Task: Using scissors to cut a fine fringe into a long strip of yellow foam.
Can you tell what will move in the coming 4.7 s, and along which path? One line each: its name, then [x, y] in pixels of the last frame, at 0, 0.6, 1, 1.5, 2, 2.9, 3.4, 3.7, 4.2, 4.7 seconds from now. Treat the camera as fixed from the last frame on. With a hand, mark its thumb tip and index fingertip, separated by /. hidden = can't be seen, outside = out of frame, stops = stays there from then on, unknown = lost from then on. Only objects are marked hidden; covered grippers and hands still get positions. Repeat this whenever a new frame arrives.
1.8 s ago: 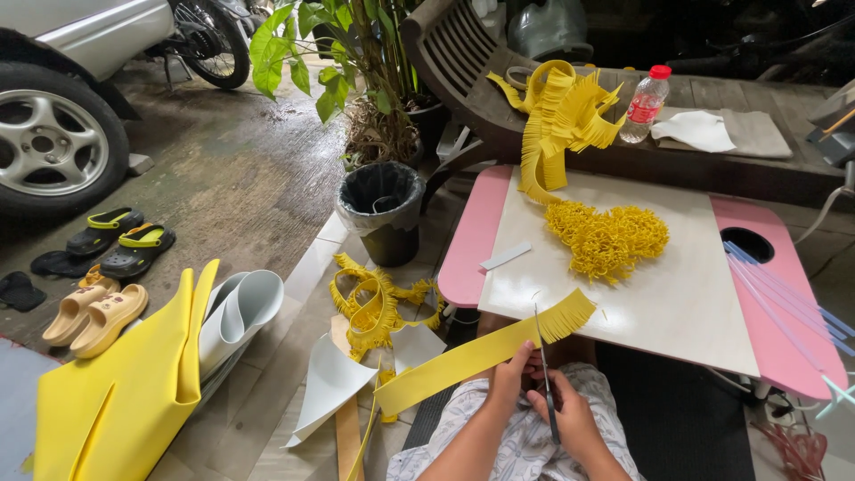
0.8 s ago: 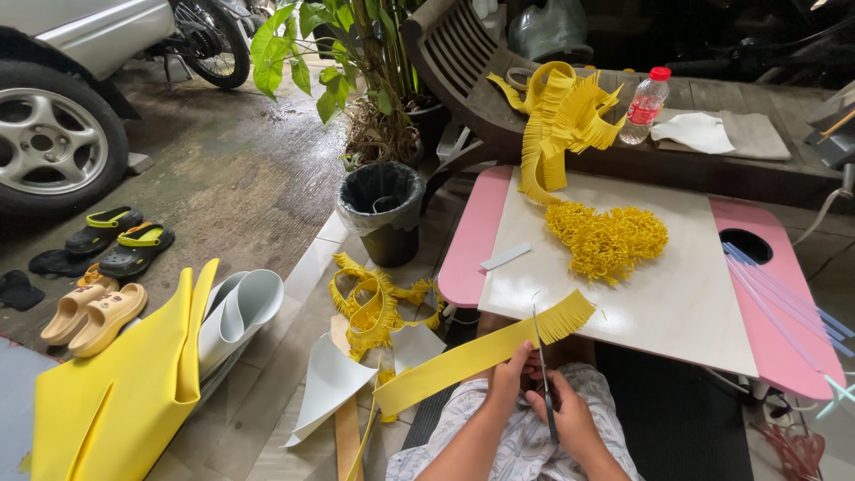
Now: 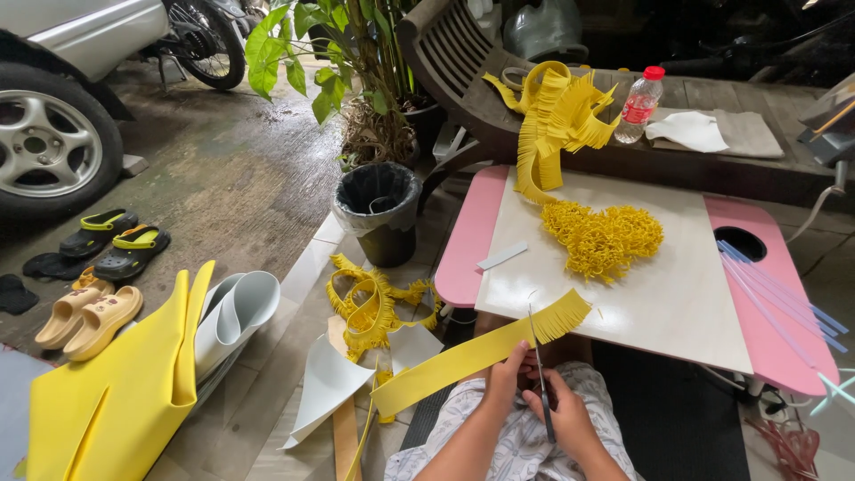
long yellow foam strip: [452, 363] [451, 365] [450, 365] [451, 365] [451, 366] [450, 366] [450, 367] [451, 367] [451, 366] [454, 410]

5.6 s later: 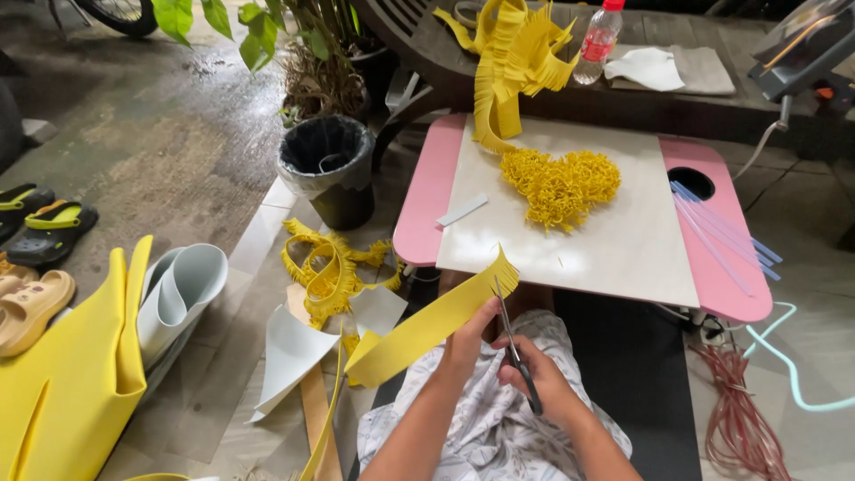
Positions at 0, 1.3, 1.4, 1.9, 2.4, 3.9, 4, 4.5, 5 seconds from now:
long yellow foam strip: [417, 334] [435, 333] [435, 333] [433, 327] [436, 325] [435, 329] stops
black-handled scissors: [514, 354] [533, 359] stops
left hand: [492, 302]/[495, 303] [519, 331]/[517, 328] [519, 330]/[516, 325] [513, 325]/[506, 313] [502, 309]/[499, 301] [499, 309]/[496, 297] [499, 307]/[498, 298] stops
right hand: [502, 368]/[493, 348] [528, 386]/[511, 362] [527, 383]/[512, 364] [522, 382]/[516, 365] [520, 381]/[517, 365] [511, 383]/[521, 351] [512, 381]/[525, 352] [507, 386]/[522, 351] [508, 387]/[524, 351]

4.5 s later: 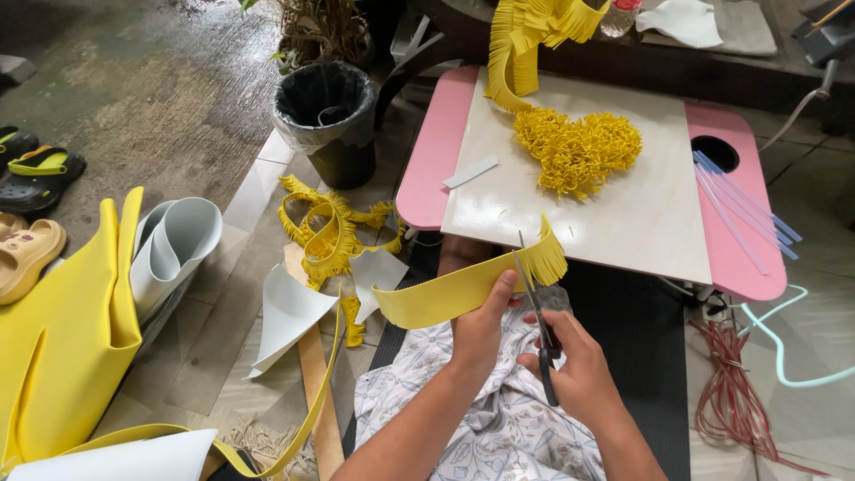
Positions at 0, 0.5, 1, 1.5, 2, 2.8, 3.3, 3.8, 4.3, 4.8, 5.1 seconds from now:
right hand: [511, 358]/[528, 324] [513, 360]/[530, 324] [513, 357]/[526, 328] [517, 353]/[534, 323] [513, 357]/[537, 318] [514, 357]/[529, 329] [510, 361]/[528, 326] [521, 351]/[530, 333] stops

